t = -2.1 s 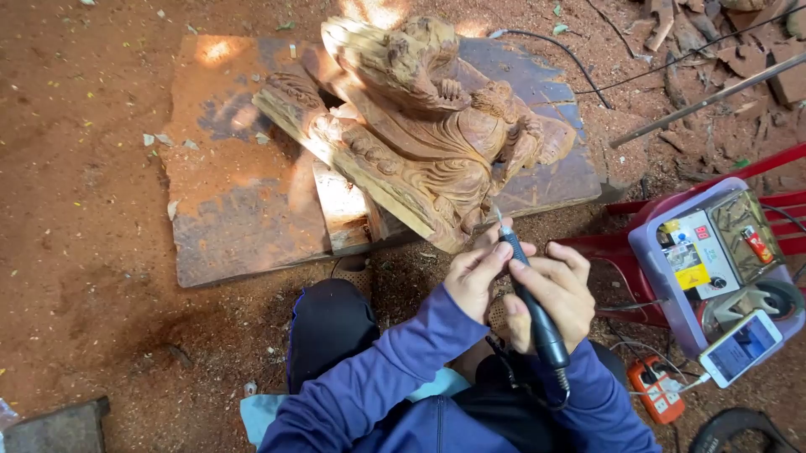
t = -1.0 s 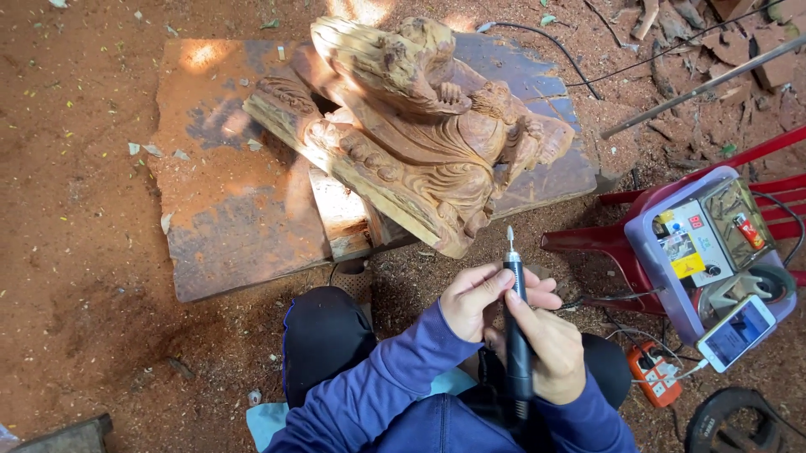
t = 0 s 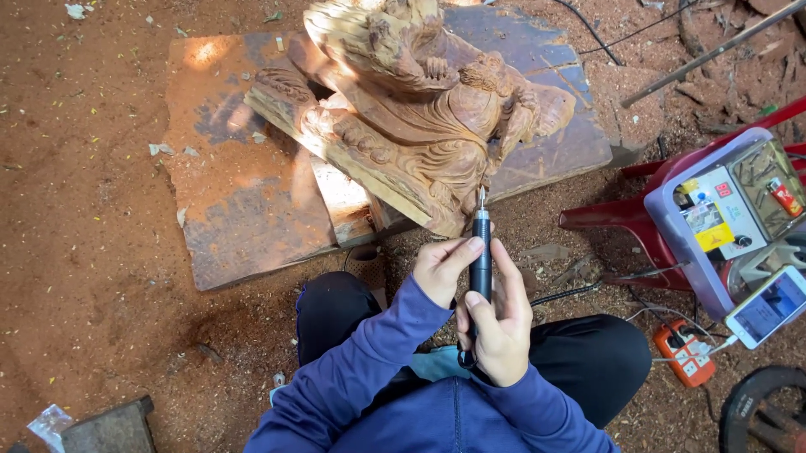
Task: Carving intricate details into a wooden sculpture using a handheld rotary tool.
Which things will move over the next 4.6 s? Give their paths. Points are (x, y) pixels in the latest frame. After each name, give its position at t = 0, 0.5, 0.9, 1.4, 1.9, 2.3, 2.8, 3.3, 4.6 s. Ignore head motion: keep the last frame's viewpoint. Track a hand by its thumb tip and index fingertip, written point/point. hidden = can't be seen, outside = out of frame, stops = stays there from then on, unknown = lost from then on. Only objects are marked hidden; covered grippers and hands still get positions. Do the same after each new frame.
black handheld rotary carving tool: (480, 273) (477, 262) (477, 264) (478, 265) (495, 269) (492, 260) (493, 262) (470, 275) (466, 262)
left hand: (479, 241)/(490, 234) (476, 234)/(490, 227) (478, 235)/(493, 226) (478, 237)/(493, 227) (491, 243)/(503, 252) (488, 233)/(497, 247) (489, 236)/(497, 250) (469, 249)/(470, 269) (469, 239)/(469, 271)
right hand: (471, 292)/(495, 242) (465, 284)/(495, 231) (466, 285)/(495, 233) (467, 286)/(494, 235) (484, 294)/(511, 238) (481, 281)/(501, 222) (483, 279)/(500, 221) (454, 296)/(487, 248) (452, 277)/(491, 226)

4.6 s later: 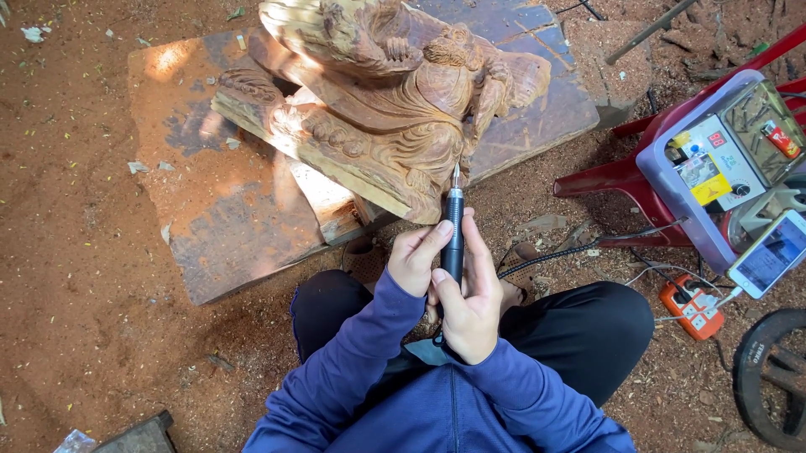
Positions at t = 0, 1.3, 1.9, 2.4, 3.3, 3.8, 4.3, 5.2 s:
black handheld rotary carving tool: (452, 248) (492, 242) (499, 239) (523, 234) (507, 263) (500, 289) (503, 295) (469, 269)
left hand: (452, 224)/(456, 256) (467, 220)/(480, 206) (478, 215)/(492, 209) (503, 212)/(510, 189) (489, 240)/(496, 219) (482, 244)/(502, 244) (479, 235)/(502, 243) (449, 217)/(476, 199)
right hand: (438, 266)/(472, 209) (486, 259)/(475, 216) (494, 256)/(484, 212) (517, 248)/(513, 205) (510, 289)/(501, 232) (505, 313)/(496, 254) (480, 328)/(489, 283) (442, 279)/(439, 260)

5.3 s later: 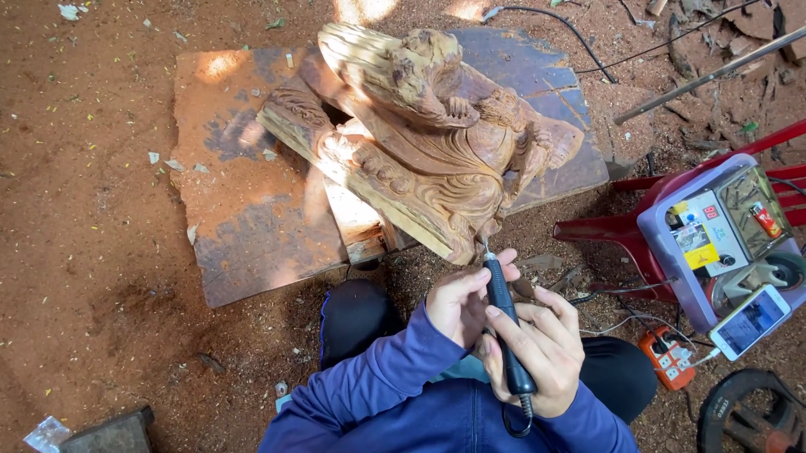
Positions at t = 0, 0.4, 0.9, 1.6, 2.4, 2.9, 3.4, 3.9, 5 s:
left hand: (485, 274)/(510, 267) (482, 266)/(504, 251) (481, 266)/(505, 254) (481, 268)/(502, 267) (485, 264)/(506, 255) (483, 269)/(504, 264) (485, 271)/(506, 263) (488, 267)/(514, 258) (487, 265)/(504, 253)

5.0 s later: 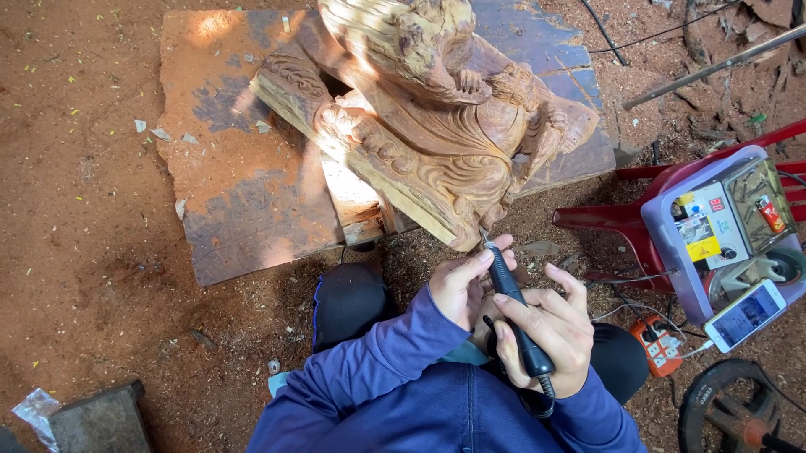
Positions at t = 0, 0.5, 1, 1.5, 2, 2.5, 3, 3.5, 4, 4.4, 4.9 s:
black handheld rotary carving tool: (516, 311) (520, 309) (516, 305) (521, 306) (522, 305) (523, 302) (528, 306) (527, 307) (523, 305) (530, 308) (536, 306)
right hand: (500, 322)/(495, 304) (507, 323)/(501, 304) (501, 316)/(497, 299) (509, 319)/(504, 299) (508, 318)/(506, 297) (508, 314)/(508, 295) (517, 321)/(512, 300) (514, 321)/(512, 298) (510, 319)/(506, 297) (518, 322)/(515, 301) (525, 322)/(525, 301)

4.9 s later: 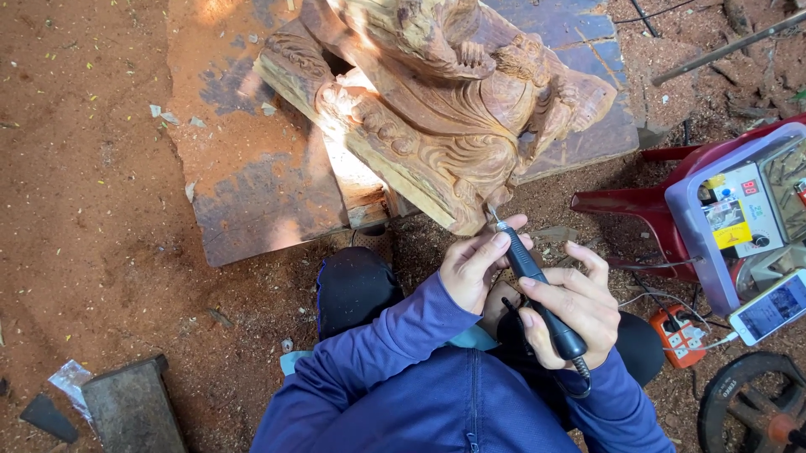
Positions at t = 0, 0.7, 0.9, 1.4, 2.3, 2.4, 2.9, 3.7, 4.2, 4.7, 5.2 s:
black handheld rotary carving tool: (538, 293) (534, 292) (538, 293) (549, 289) (558, 277) (560, 278) (647, 292) (635, 284) (547, 307) (532, 293) (526, 290)
left hand: (504, 236)/(523, 224) (501, 239)/(515, 232) (505, 243)/(519, 241) (511, 242)/(524, 241) (514, 233)/(525, 220) (520, 232)/(528, 218) outside outside (523, 253)/(540, 244) (500, 240)/(518, 237) (494, 235)/(515, 234)
right hand: (523, 309)/(524, 288) (522, 311)/(514, 285) (528, 314)/(519, 287) (542, 311)/(533, 286) (555, 301)/(545, 276) (558, 302)/(550, 277) (639, 310)/(640, 284) (632, 300)/(633, 276) (536, 334)/(537, 310) (525, 318)/(523, 293) (518, 310)/(516, 287)

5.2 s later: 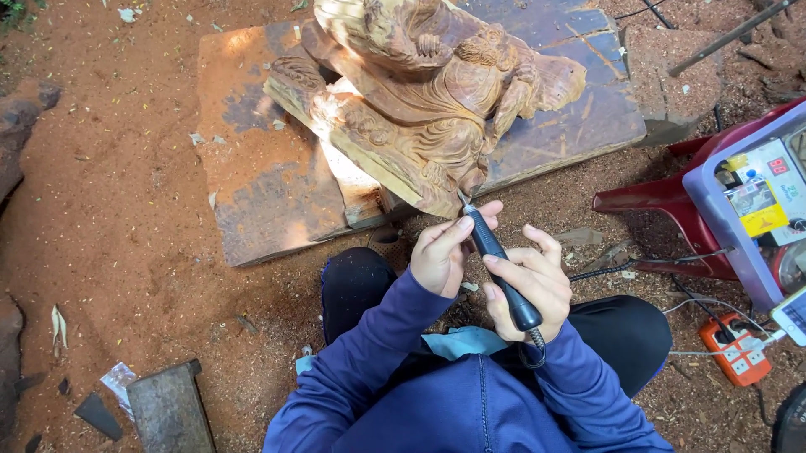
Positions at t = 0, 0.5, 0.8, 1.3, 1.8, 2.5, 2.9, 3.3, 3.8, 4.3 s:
black handheld rotary carving tool: (501, 269) (539, 282) (538, 285) (527, 293) (527, 303) (570, 274) (534, 242) (527, 244) (537, 277) (638, 254)
left hand: (472, 219)/(494, 219) (503, 234)/(523, 227) (509, 246)/(531, 231) (502, 251)/(524, 246) (507, 256)/(529, 254) (511, 232)/(525, 219) (476, 198)/(491, 189) (463, 192)/(477, 200) (504, 225)/(524, 221) (483, 254)/(462, 232)
right hand: (487, 284)/(485, 262) (530, 311)/(528, 281) (530, 316)/(532, 284) (515, 332)/(519, 284) (500, 321)/(512, 294) (526, 262)/(520, 216) (490, 224)/(484, 191) (473, 216)/(474, 194) (515, 305)/(539, 228) (624, 239)/(634, 212)

